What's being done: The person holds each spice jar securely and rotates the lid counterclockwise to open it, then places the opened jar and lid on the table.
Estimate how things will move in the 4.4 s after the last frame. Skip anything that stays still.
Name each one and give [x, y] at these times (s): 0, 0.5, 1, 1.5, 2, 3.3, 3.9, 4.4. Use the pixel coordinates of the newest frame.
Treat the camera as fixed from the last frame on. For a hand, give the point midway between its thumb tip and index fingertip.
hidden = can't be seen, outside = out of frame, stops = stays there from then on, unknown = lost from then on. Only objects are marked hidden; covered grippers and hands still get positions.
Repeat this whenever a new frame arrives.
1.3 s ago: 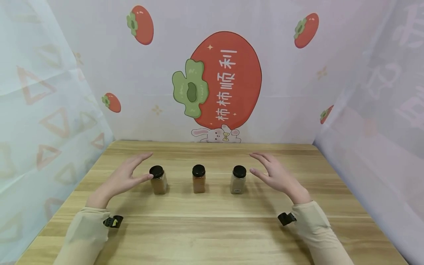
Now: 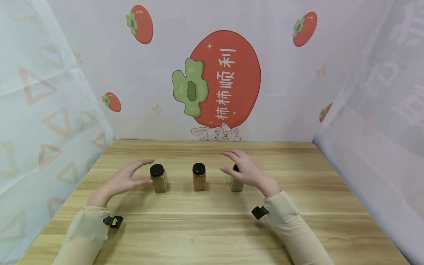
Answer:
right hand: [221, 162] [209, 163] [197, 165] [185, 166] [171, 167] [156, 169] stops

